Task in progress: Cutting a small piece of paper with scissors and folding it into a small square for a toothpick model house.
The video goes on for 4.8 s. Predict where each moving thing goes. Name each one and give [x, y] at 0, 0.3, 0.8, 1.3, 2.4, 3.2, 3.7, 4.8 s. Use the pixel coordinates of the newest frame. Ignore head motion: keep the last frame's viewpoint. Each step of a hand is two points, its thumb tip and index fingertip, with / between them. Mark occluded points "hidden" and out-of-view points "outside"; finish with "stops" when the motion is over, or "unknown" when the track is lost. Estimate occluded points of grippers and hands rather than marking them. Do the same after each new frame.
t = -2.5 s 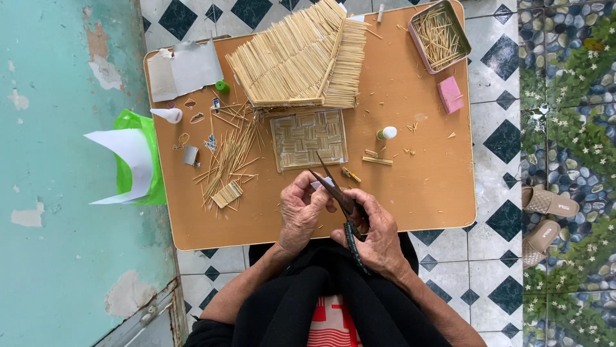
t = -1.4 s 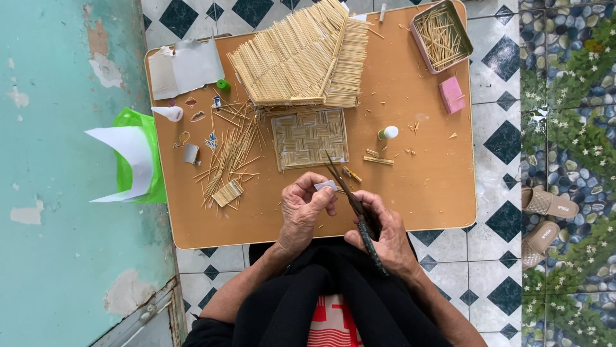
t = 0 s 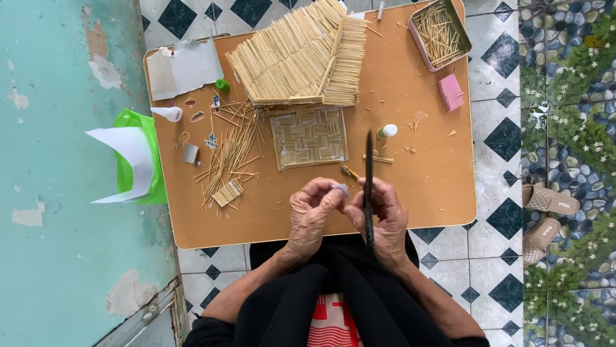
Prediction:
large black scissors: [369, 193] [365, 211] [358, 205] [359, 204] [367, 209] [425, 206] [403, 197] [373, 211]
small white paper piece: [341, 190] [333, 182] [333, 178] [335, 178] [342, 185] [364, 200] [363, 204] [340, 184]
left hand: [342, 189]/[342, 188] [334, 180]/[333, 179] [335, 175]/[336, 177] [337, 175]/[338, 178] [346, 180]/[346, 182] [368, 200]/[366, 196] [374, 209]/[369, 203] [351, 186]/[349, 183]
right hand: [345, 208]/[361, 180] [348, 235]/[361, 199] [341, 229]/[359, 195] [343, 223]/[362, 193] [351, 219]/[370, 203] [386, 210]/[406, 192] [374, 201]/[392, 183] [350, 231]/[373, 196]

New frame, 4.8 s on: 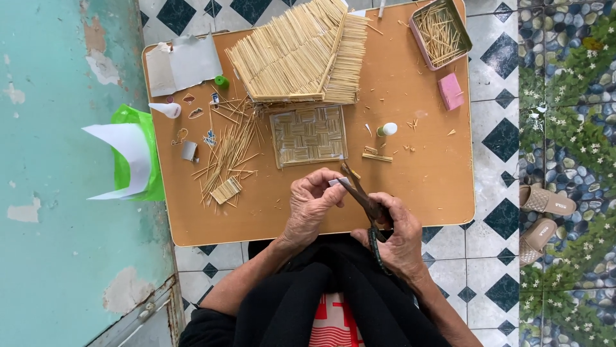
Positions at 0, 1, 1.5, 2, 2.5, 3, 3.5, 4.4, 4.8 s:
large black scissors: [371, 209] [387, 196] [394, 190] [390, 192] [392, 194] [388, 193] [382, 193] [387, 190] [382, 191]
small white paper piece: [338, 182] [357, 201] [356, 202] [355, 212] [356, 215] [352, 214] [354, 212] [348, 208] [349, 205]
left hand: [349, 184]/[347, 181] [355, 198]/[355, 198] [359, 216]/[358, 195] [360, 220]/[358, 202] [359, 223]/[360, 209] [358, 223]/[354, 206] [360, 216]/[357, 209] [351, 216]/[349, 202] [354, 214]/[355, 199]
right hand: [348, 229]/[371, 194] [359, 202]/[375, 183] [362, 200]/[376, 178] [364, 208]/[369, 185] [365, 212]/[370, 187] [358, 208]/[369, 184] [351, 216]/[366, 182] [363, 201]/[369, 181] [351, 203]/[367, 178]

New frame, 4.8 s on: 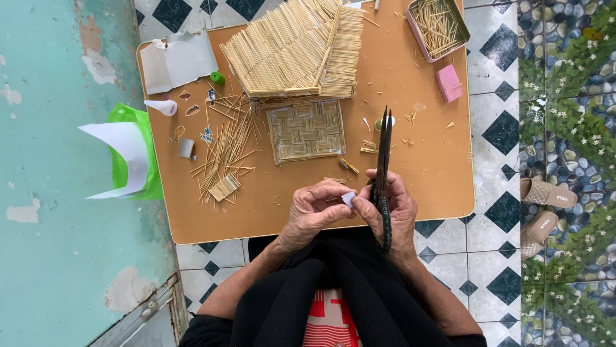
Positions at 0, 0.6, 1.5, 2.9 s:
large black scissors: [381, 184] [375, 188] [377, 184] [369, 174]
small white paper piece: [348, 199] [349, 202] [347, 195] [340, 189]
left hand: [353, 208]/[354, 192] [352, 202]/[350, 196] [350, 197]/[346, 195] [344, 190]/[342, 192]

